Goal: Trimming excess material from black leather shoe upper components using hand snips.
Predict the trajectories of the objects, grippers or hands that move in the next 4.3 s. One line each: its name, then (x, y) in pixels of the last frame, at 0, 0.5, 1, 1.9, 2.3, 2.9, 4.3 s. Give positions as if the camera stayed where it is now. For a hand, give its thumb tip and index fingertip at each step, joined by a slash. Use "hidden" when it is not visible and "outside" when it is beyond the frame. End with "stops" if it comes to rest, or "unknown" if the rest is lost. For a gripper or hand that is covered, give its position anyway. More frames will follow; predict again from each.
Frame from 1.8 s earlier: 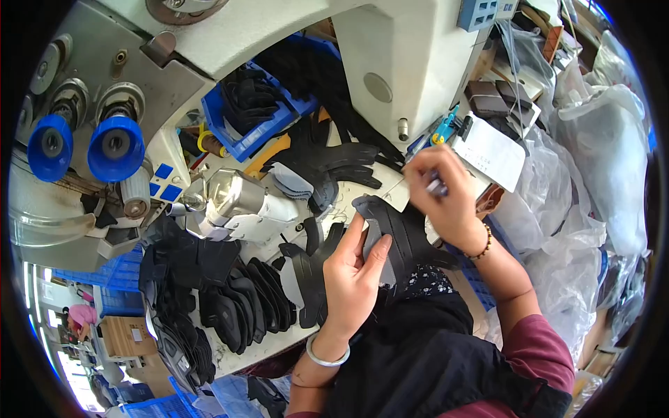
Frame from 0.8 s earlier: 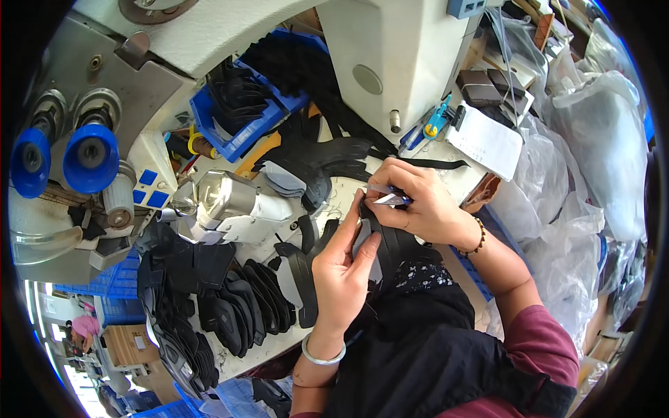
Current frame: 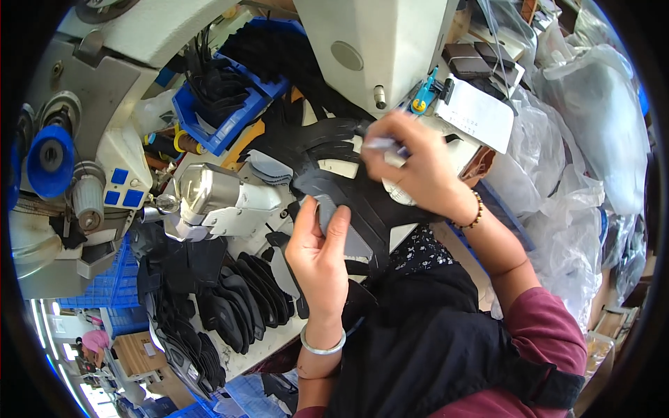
black and grey leather shoe upper: (353, 207) (332, 181) (322, 173) (307, 173) (316, 163) (385, 237) (382, 251)
blue-handled thread snips: (389, 147) (423, 169) (378, 213) (377, 212) (414, 211) (430, 162) (391, 180)
left hand: (343, 209)/(328, 188) (333, 205)/(351, 196) (335, 207)/(348, 209) (329, 209)/(344, 183) (322, 193)/(339, 168) (381, 208)/(362, 183) (365, 209)/(358, 201)
right hand: (366, 160)/(374, 136) (395, 182)/(395, 161) (366, 203)/(368, 192) (373, 208)/(372, 188) (387, 200)/(383, 196) (389, 184)/(395, 170) (372, 196)/(370, 177)

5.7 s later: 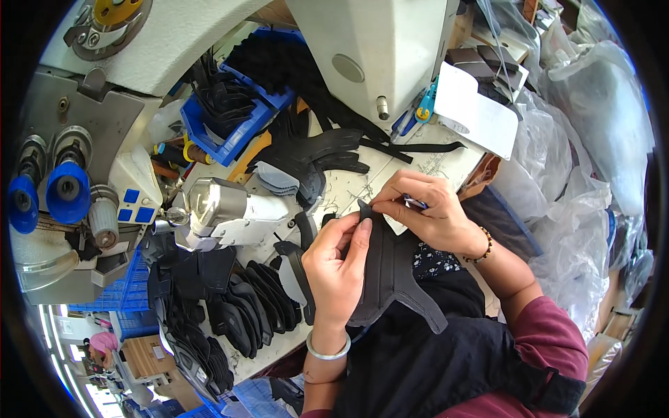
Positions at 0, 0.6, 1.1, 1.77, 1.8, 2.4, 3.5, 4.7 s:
black and grey leather shoe upper: (384, 266) (382, 264) (388, 245) (349, 206) (348, 206) (336, 207) (329, 206) (332, 213)
blue-handled thread snips: (411, 204) (407, 199) (448, 193) (421, 236) (425, 227) (424, 230) (424, 250) (467, 139)
left hand: (365, 223)/(361, 219) (363, 221)/(357, 217) (377, 242)/(379, 239) (365, 241)/(372, 247) (364, 240)/(370, 246) (354, 235)/(363, 238) (346, 233)/(351, 234) (358, 244)/(367, 249)
right hand: (382, 211)/(380, 202) (386, 222)/(380, 215) (410, 201)/(395, 190) (391, 227)/(388, 220) (393, 223)/(390, 220) (384, 246)/(382, 224) (385, 251)/(387, 232) (414, 137)/(431, 123)

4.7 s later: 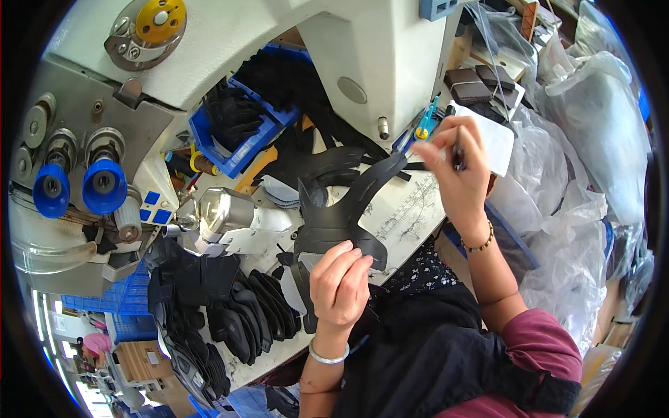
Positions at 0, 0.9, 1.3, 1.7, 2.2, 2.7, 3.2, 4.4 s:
black and grey leather shoe upper: (332, 225) (334, 224) (330, 222) (328, 224) (317, 233) (316, 238) (317, 241) (314, 281)
blue-handled thread snips: (458, 157) (412, 189) (449, 154) (467, 132) (405, 233) (414, 210) (387, 231) (330, 163)
left hand: (356, 254)/(365, 259) (361, 257)/(372, 264) (349, 258)/(359, 263) (349, 258)/(357, 263) (354, 260)/(366, 262) (359, 270)/(370, 268) (364, 278)/(373, 275) (316, 312)/(322, 310)
right hand: (409, 155)/(425, 142) (385, 192)/(385, 178) (416, 160)/(411, 150) (434, 132)/(433, 140) (368, 247)/(367, 229) (376, 217)/(387, 207) (374, 240)/(374, 229) (340, 171)/(335, 156)

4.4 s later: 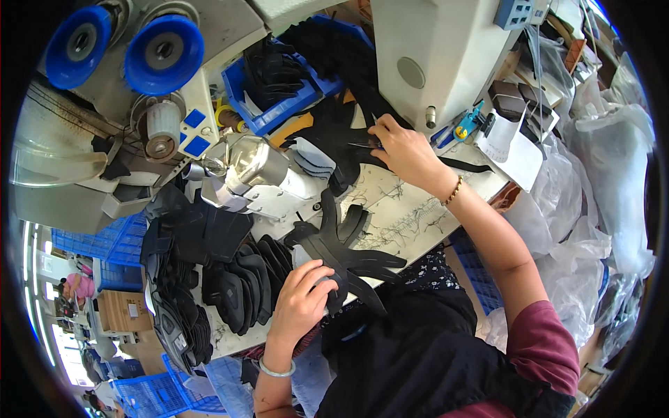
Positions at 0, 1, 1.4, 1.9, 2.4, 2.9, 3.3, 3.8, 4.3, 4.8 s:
black and grey leather shoe upper: (334, 256) (317, 248) stops
black and grey leather shoe upper: (337, 144) (377, 160) (379, 162) (352, 166) (359, 173) (364, 174) (360, 172) (352, 173) (351, 172) (357, 169)
blue-handled thread snips: (368, 141) (454, 198) (422, 215) (519, 260) (426, 208) (424, 210) (441, 213) (473, 203) (437, 223) (423, 223)
left hand: (325, 290)/(332, 289) (367, 190)/(384, 185) (368, 194)/(376, 177) (351, 188)/(348, 173) (365, 202)/(359, 183) (377, 204)/(371, 192) (370, 202)/(372, 190) (366, 199)/(368, 196) (366, 200)/(367, 196) (370, 196)/(372, 191)
right hand: (377, 151)/(375, 135) (425, 191)/(432, 170) (426, 209)/(419, 187) (476, 233)/(475, 237) (410, 211)/(405, 188) (404, 195)/(413, 185) (402, 209)/(414, 194) (450, 219)/(438, 217) (406, 214)/(407, 210) (399, 213)/(401, 203)

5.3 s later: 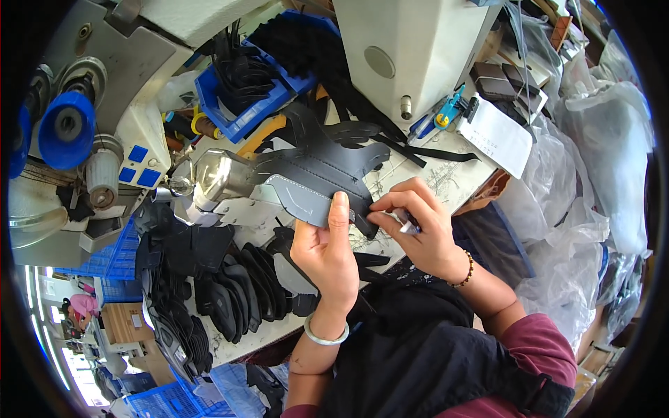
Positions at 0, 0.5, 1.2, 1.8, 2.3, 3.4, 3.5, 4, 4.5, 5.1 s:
black and grey leather shoe upper: (322, 176) (321, 172) (325, 174) (329, 171) (340, 164) (337, 172) (342, 171) (341, 178) (339, 177) (331, 181)
blue-handled thread snips: (405, 222) (422, 221) (412, 242) (411, 250) (413, 237) (443, 215) (433, 215) (432, 211) (444, 209) (397, 236)
left hand: (337, 198)/(339, 196) (341, 197)/(343, 194) (349, 197)/(349, 199) (350, 195)/(349, 194) (340, 187)/(347, 189) (352, 202)/(352, 193) (358, 203)/(354, 191) (358, 211)/(352, 194) (354, 208)/(348, 194) (352, 212)/(346, 195)
right hand: (375, 219)/(385, 205) (381, 223)/(392, 206) (391, 227)/(390, 215) (390, 240)/(385, 227) (382, 242)/(380, 226) (403, 207)/(420, 206) (388, 208)/(404, 188) (396, 202)/(403, 195) (405, 224)/(407, 221) (380, 222)/(386, 211)

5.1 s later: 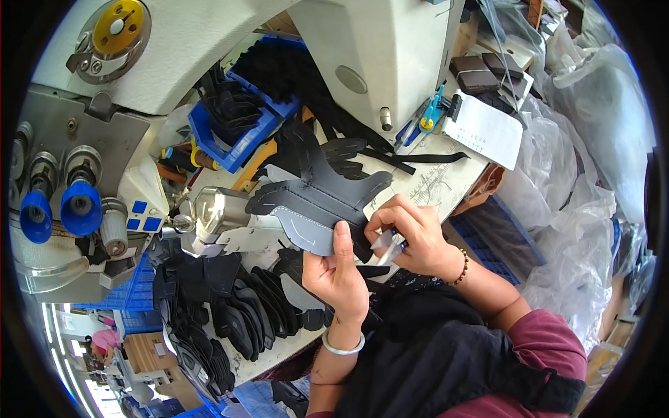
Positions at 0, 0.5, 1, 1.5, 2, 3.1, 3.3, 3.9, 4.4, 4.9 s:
black and grey leather shoe upper: (319, 204) (313, 205) (319, 204) (323, 218) (355, 208) (348, 236) (342, 228) (368, 233) (366, 242) (364, 239)
blue-handled thread snips: (390, 247) (443, 206) (468, 177) (458, 199) (450, 205) (413, 231) (456, 180) (428, 194) (397, 247) (406, 223)
left hand: (341, 230)/(334, 215) (310, 228)/(309, 219) (311, 230)/(316, 218) (315, 234)/(335, 207) (394, 218)/(397, 215) (404, 230)/(400, 228) (402, 220)/(399, 211) (340, 246)/(346, 226) (363, 244)/(363, 261) (362, 247)/(360, 243)
right hand: (373, 235)/(376, 225) (414, 208)/(414, 175) (432, 179)/(439, 176) (419, 206)/(419, 196) (412, 221)/(413, 205) (411, 226)/(397, 210) (423, 181)/(423, 191) (393, 219)/(400, 212) (385, 226)/(379, 217) (380, 219)/(378, 205)

